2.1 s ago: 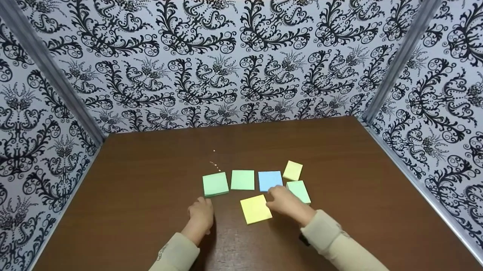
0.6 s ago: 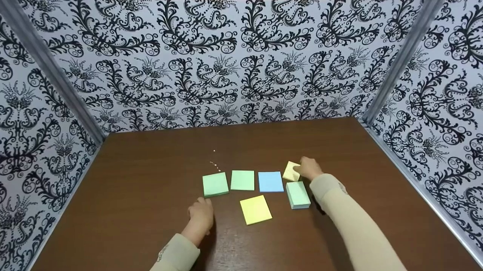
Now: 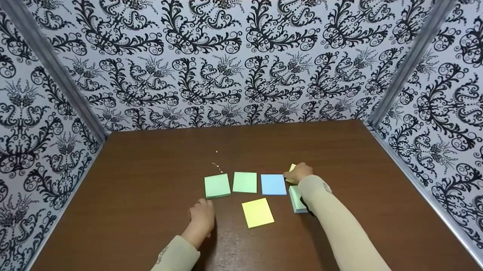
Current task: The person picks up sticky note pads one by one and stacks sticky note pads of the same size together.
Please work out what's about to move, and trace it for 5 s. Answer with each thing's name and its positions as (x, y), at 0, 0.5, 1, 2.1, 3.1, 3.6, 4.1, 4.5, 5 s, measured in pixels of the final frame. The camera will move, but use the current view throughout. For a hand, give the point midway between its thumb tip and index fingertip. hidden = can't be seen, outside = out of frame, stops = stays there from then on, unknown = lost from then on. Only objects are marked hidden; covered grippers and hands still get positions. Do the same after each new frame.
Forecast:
small pale yellow sticky note pad: (294, 172) (296, 174) (299, 173) (307, 167) (303, 194) stops
right hand: (294, 172) (295, 177) (297, 180) (310, 174) (305, 193) (303, 191) stops

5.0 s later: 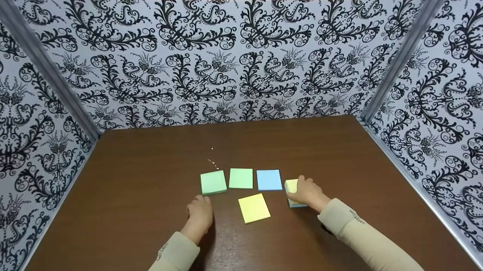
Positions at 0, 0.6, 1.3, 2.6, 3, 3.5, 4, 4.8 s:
square bright yellow sticky note pad: (254, 208) (254, 208) (254, 208) (253, 207) (253, 207) (251, 210) (249, 207) (236, 211)
right hand: (297, 187) (296, 188) (299, 166) (252, 213) (252, 213) (253, 216) (250, 209) (237, 215)

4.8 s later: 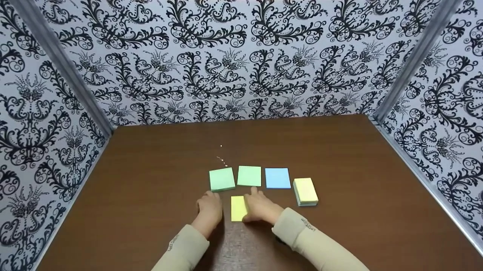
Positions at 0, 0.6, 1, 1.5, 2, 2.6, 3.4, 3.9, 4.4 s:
square blue sticky note pad: (278, 178) (278, 178) (278, 178) (278, 178) (278, 178) (278, 178) (274, 189) stops
left hand: (216, 212) (233, 214) (234, 216) (235, 217) (234, 216) (233, 217) stops
right hand: (245, 212) (246, 211) (246, 210) (246, 210) (255, 205) (280, 182) (277, 194) (270, 189) (270, 186)

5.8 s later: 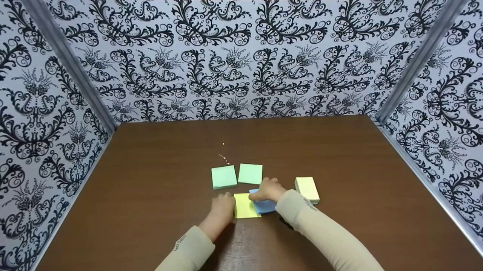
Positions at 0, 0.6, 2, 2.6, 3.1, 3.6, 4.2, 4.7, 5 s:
square blue sticky note pad: (263, 200) (258, 204) (250, 205) stops
right hand: (260, 191) (254, 196) (256, 203) (253, 204) (253, 205) (253, 205) stops

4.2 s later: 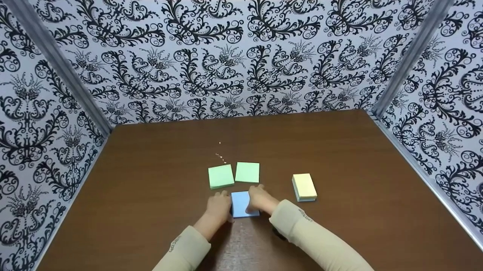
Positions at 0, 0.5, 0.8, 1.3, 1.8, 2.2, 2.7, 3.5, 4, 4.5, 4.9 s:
thin light green sticky note pad: (248, 172) (248, 172) (248, 172) (248, 172) (248, 172) (247, 172) (248, 172) (268, 183) (271, 182) (275, 190) (276, 190)
right hand: (250, 204) (250, 205) (250, 207) (250, 210) (252, 202) (246, 181) (243, 181) (264, 191) (267, 192) (268, 204) (263, 208)

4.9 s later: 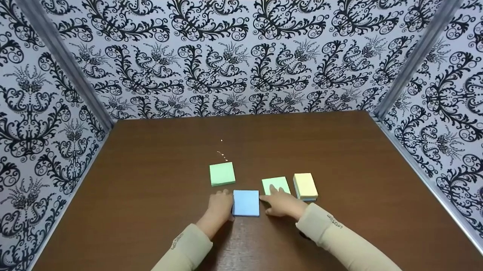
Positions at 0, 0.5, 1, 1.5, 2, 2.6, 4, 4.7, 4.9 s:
left hand: (232, 212) (232, 212) (230, 219) (230, 224) stops
right hand: (264, 207) (263, 206) (266, 213) (267, 212) (265, 209) (266, 209) (267, 217) (257, 200) (254, 201)

